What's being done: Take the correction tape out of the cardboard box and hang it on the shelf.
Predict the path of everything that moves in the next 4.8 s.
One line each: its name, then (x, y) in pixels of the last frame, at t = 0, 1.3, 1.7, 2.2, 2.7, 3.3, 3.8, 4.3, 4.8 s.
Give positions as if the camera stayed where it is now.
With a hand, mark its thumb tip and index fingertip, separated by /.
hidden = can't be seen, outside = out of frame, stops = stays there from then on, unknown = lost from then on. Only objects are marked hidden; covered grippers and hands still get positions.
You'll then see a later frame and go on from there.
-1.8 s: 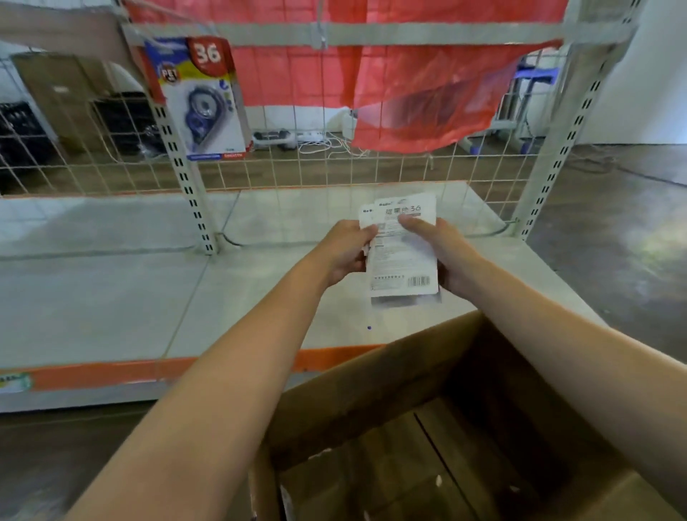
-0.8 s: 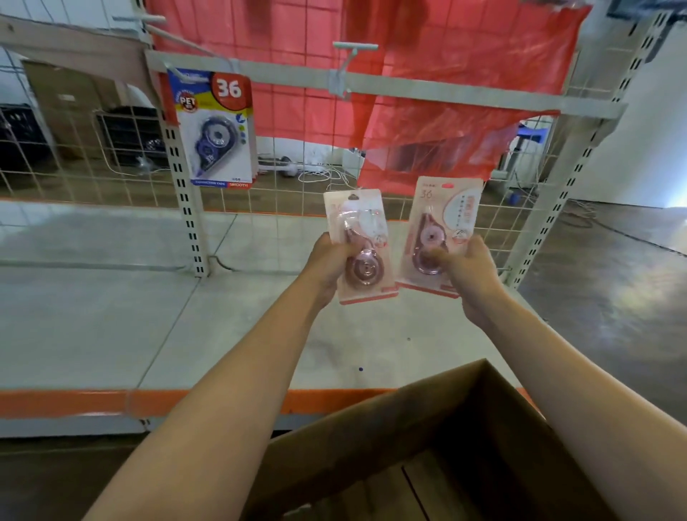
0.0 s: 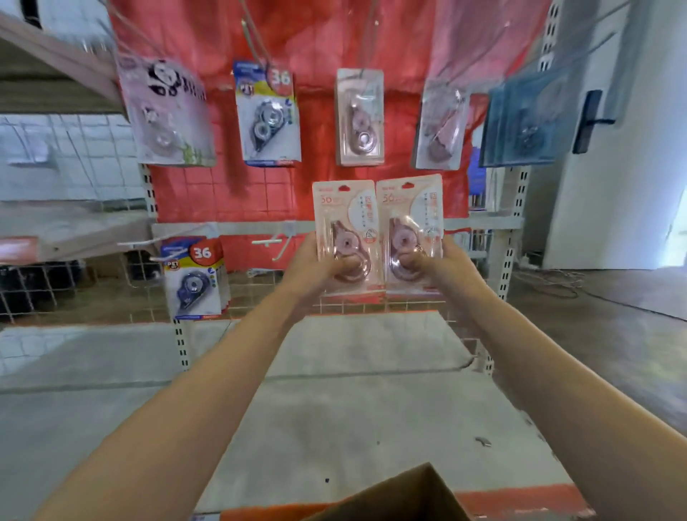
pink correction tape pack: (411, 236) (378, 76) (367, 108) (364, 111) hidden hidden hidden hidden hidden
pink correction tape pack: (348, 240) (317, 77) (324, 106) (323, 109) (348, 73) (379, 83) (363, 109) (363, 115) (363, 115)
left hand: (359, 262)/(349, 239) (327, 98)/(314, 86) (333, 123)/(327, 108) (330, 130)/(324, 117) (351, 98)/(346, 85) (361, 157)/(351, 160) (344, 201)/(337, 183) (349, 291)/(346, 274) (303, 501)/(303, 474)
right hand: (393, 259)/(400, 239) (381, 102)/(393, 98) (357, 122)/(367, 123) (369, 181)/(365, 180) (344, 105)/(355, 112) (380, 101)/(385, 108) (365, 130)/(383, 129) (367, 256)/(372, 237) (316, 516)/(320, 486)

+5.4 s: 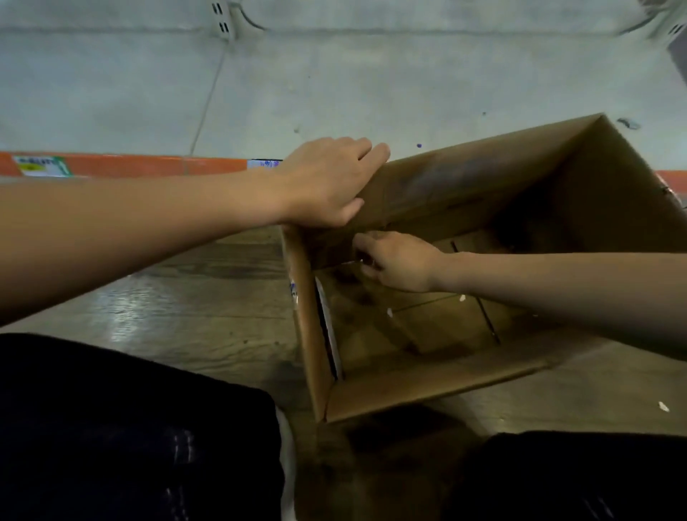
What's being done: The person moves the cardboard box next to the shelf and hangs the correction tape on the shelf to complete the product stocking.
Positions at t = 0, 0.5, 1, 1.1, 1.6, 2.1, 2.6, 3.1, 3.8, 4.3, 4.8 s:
pink correction tape pack: (327, 328) (335, 329) (342, 331) (349, 312) (454, 280) (485, 211) outside hidden hidden hidden hidden
left hand: (365, 196)/(380, 154) (353, 204)/(374, 149) (353, 210)/(377, 158) (362, 213)/(383, 177) (441, 231)/(447, 184) (484, 198)/(468, 171) outside unknown
right hand: (357, 265)/(357, 255) (319, 298)/(330, 293) (338, 307)/(338, 304) (357, 293)/(363, 303) (467, 261)/(460, 265) (520, 189)/(519, 203) outside unknown

